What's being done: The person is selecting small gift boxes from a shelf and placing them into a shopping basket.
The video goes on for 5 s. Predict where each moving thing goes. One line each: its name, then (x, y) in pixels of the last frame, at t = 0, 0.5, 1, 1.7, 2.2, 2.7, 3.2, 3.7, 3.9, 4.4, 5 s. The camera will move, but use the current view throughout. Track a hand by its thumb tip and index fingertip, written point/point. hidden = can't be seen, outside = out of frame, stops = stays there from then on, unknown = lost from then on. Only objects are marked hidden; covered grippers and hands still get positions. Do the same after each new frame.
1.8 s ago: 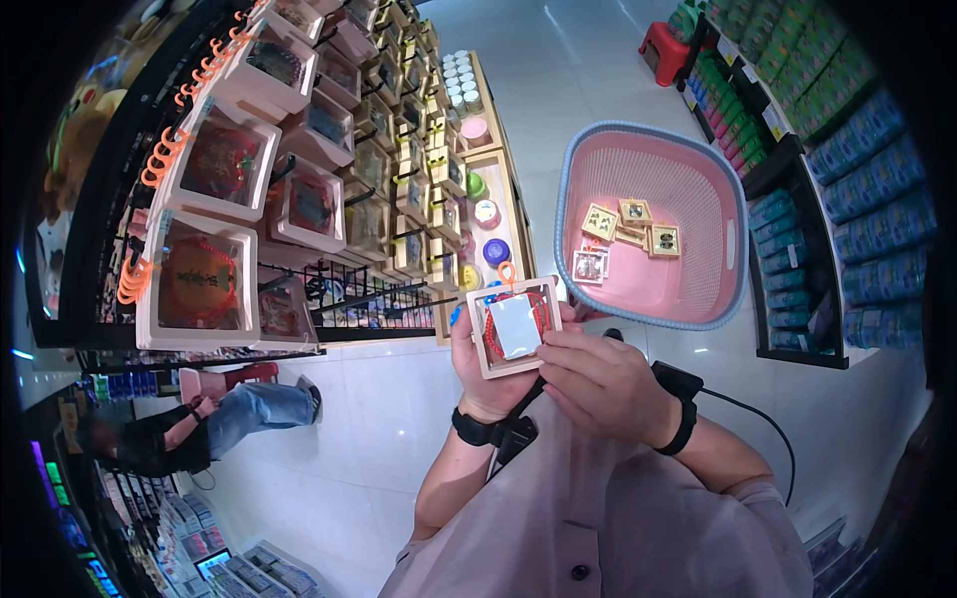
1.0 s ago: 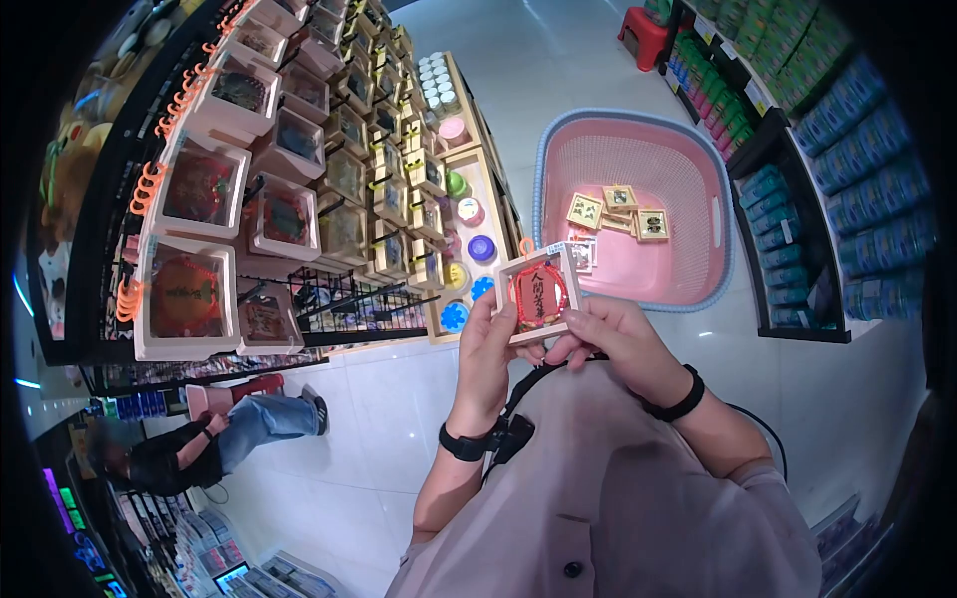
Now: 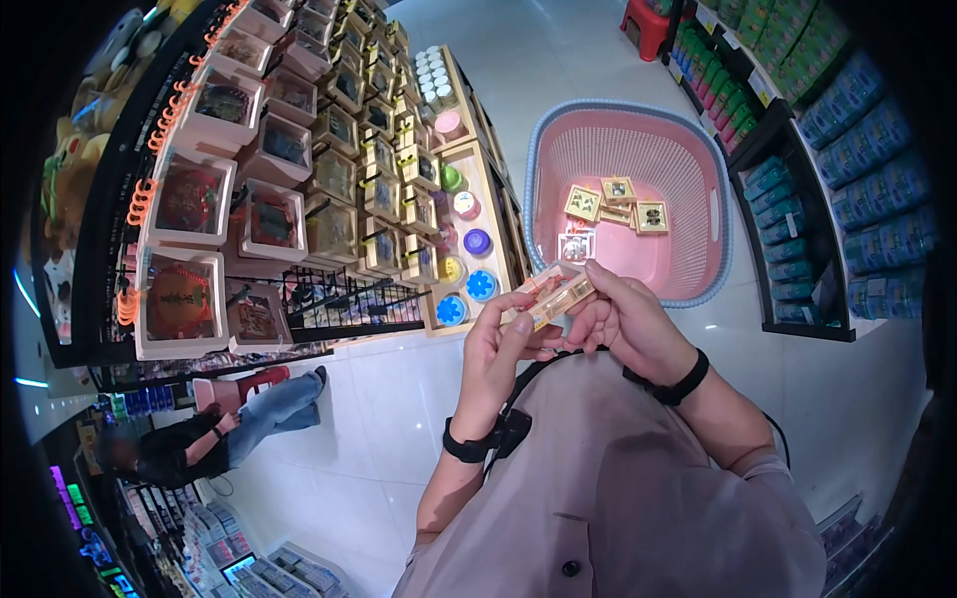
pink frame box with red bracelet: (550, 295) (559, 291) (558, 283) (533, 273) (496, 269) (358, 309) (302, 298) (285, 306) (282, 309) (267, 306) (267, 306)
left hand: (523, 312)/(532, 299) (533, 311)/(540, 297) (535, 304)/(538, 289) (502, 289)/(516, 275) (482, 301)/(461, 261) (382, 354)/(348, 341) (340, 337)/(295, 328) (318, 336)/(278, 336) (314, 336)/(273, 337) (336, 360)/(301, 356) (451, 391)/(426, 373)
right hand: (600, 263)/(568, 300) (606, 260)/(580, 300) (603, 250)/(575, 284) (580, 253)/(552, 281) (547, 286)/(533, 297) (512, 313)/(505, 314) (521, 315)/(513, 313) (528, 317)/(520, 315) (536, 313)/(527, 312) (640, 182)/(639, 192) (614, 242)/(621, 250)

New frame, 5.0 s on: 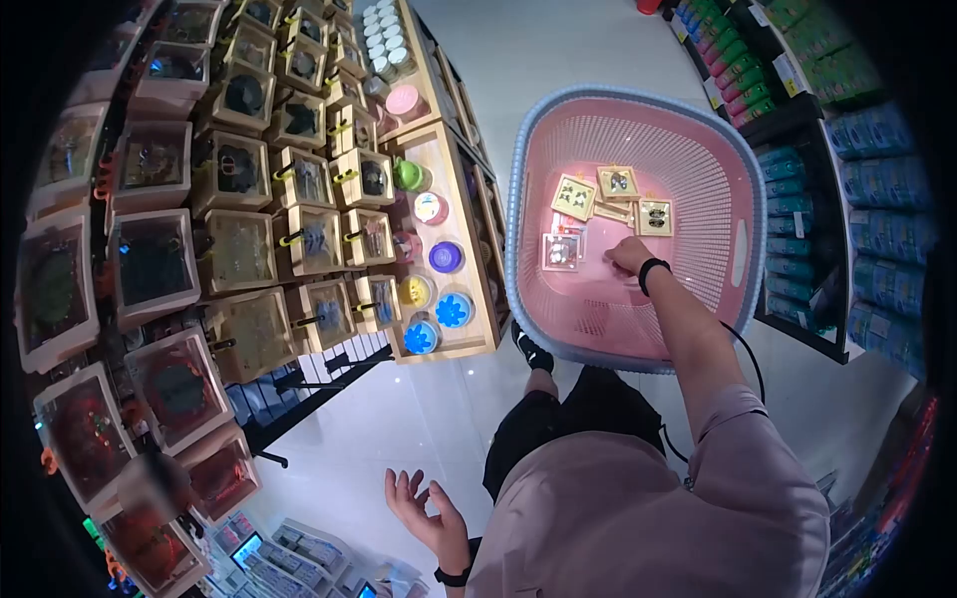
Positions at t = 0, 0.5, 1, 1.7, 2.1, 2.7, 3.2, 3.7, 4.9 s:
pink frame box with thin red bracelet: (561, 251) (572, 234) (586, 214) (452, 483) (513, 497) (574, 517) (608, 551) (473, 555) outside
left hand: (432, 486)/(402, 470) (437, 499)/(410, 489) (430, 468)/(402, 450) (464, 465)/(451, 423) (526, 483)/(499, 412) (508, 500)/(580, 445) (537, 515)/(626, 482) (434, 515)/(505, 484) (494, 561)/(484, 522)
right hand: (610, 251)/(618, 261) (566, 250)/(565, 254) (612, 212)/(608, 214) (509, 453)/(510, 436) (533, 486)/(545, 453) (635, 522)/(637, 494) (665, 504)/(660, 488) (527, 514)/(519, 492) (538, 547)/(535, 520)

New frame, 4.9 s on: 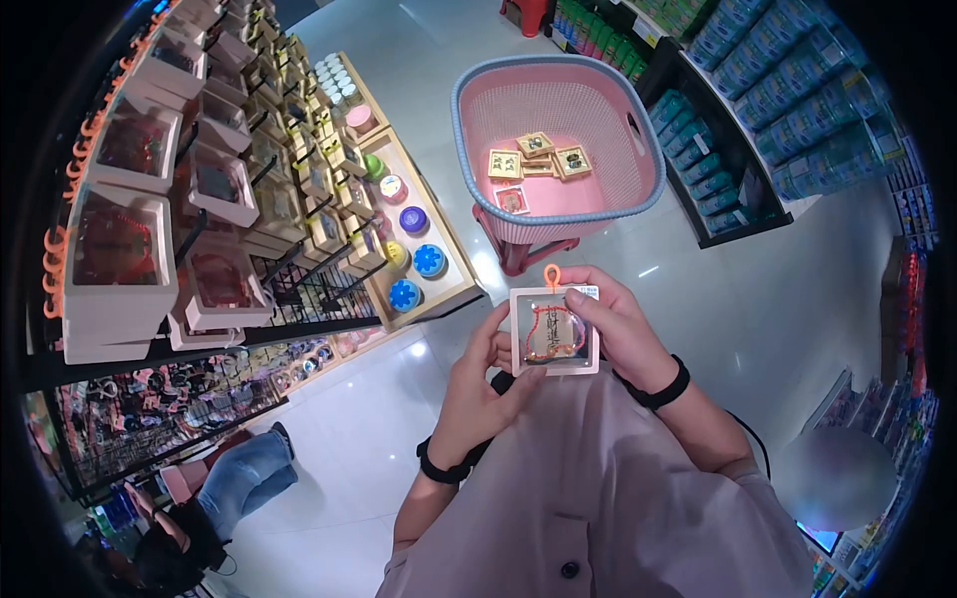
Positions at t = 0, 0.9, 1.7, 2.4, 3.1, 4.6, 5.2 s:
pink frame box with thin red bracelet: (555, 330) (519, 350) (534, 296) (582, 215) (591, 215) (273, 240) (238, 272)
left hand: (539, 368)/(507, 302) (509, 368)/(485, 315) (528, 353)/(476, 265) (561, 232)/(531, 214) (571, 223)/(539, 223) (312, 272)/(289, 270) (281, 289)/(266, 294)
right hand: (571, 293)/(555, 278) (532, 321)/(515, 297) (545, 261)/(522, 260) (587, 174)/(581, 220) (585, 174)/(586, 224) (545, 250)/(529, 246) (543, 256)/(530, 251)

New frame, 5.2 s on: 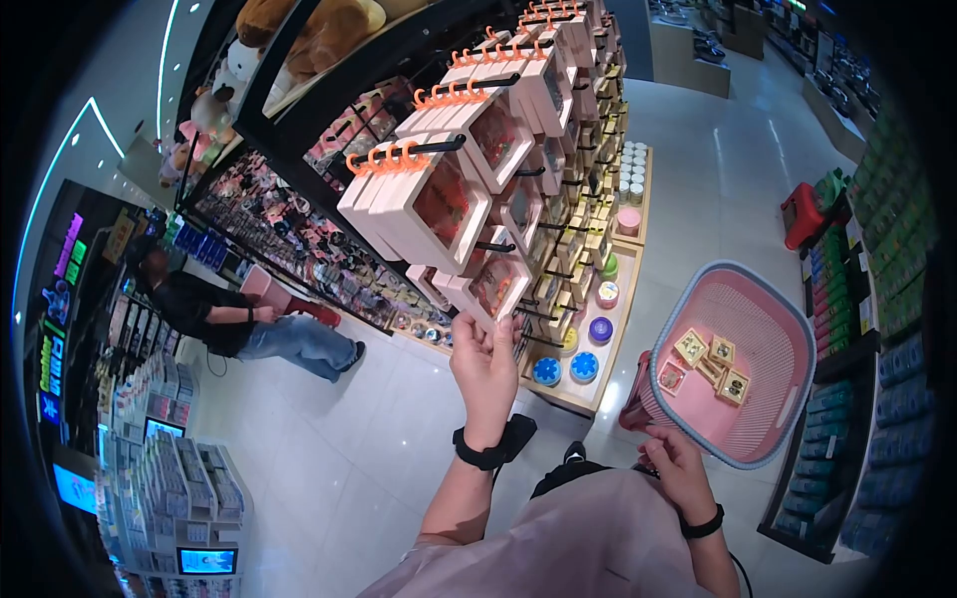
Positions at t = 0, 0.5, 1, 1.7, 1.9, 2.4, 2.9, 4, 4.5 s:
pink frame box with red bracelet and tan card: (670, 375) (670, 375) (670, 375) (670, 375) (669, 374) (664, 378) (717, 356) (715, 450) (769, 472)
left hand: (506, 320)/(493, 309) (540, 395)/(530, 379) (567, 440)/(564, 423) (562, 491)/(548, 481) (573, 506)/(558, 499) (571, 502)/(557, 494) (600, 434)/(594, 405) (665, 410)/(741, 423) (763, 505)/(776, 429)
right hand: (651, 444)/(648, 433) (652, 446)/(651, 435) (744, 400)/(742, 396) (694, 380)/(696, 386) (678, 369)/(684, 377) (668, 371)/(664, 375) (729, 360)/(728, 359) (749, 467)/(767, 428) (775, 506)/(781, 466)

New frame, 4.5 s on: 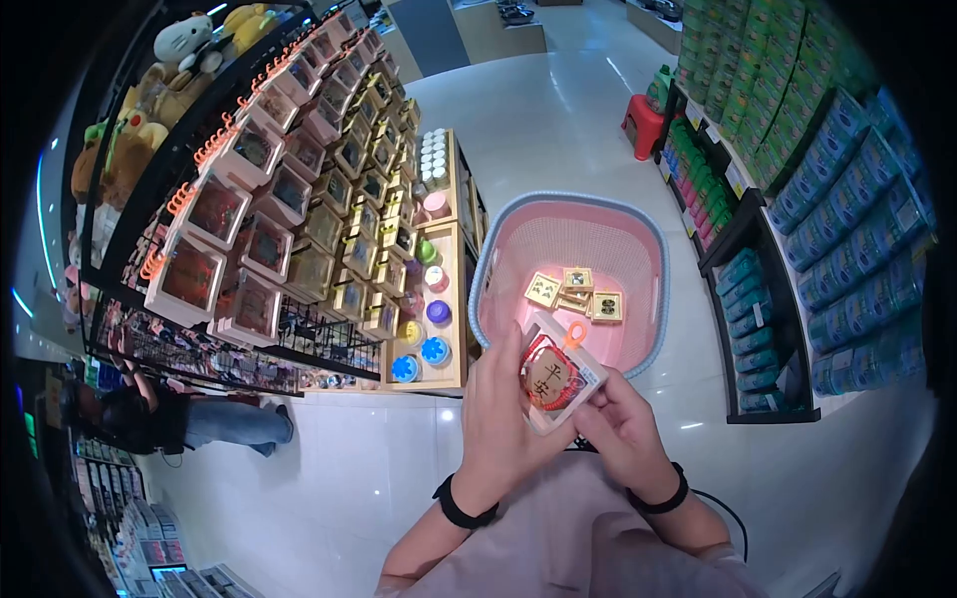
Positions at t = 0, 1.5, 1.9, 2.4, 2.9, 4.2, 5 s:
pink frame box with red bracelet and tan card: (555, 375) hidden (528, 366) (465, 385) (448, 402) (299, 331) (270, 310)

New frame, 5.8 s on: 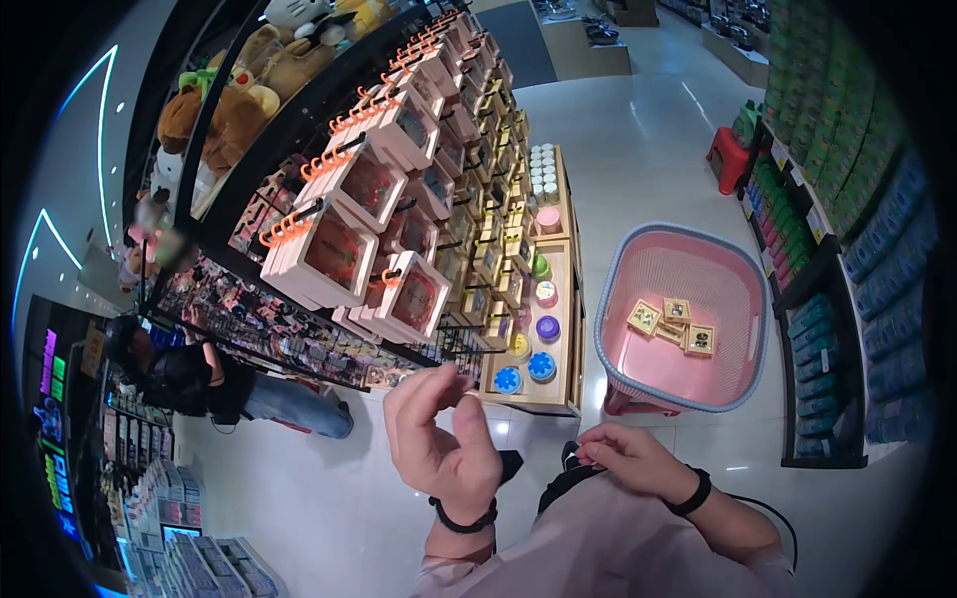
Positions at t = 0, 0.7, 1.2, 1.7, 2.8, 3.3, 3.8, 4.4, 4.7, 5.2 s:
yellow frame box with small hair clips: (644, 317) (644, 317) (644, 317) (644, 317) (644, 317) (644, 311) (649, 299) (673, 332) (612, 362) (663, 396)

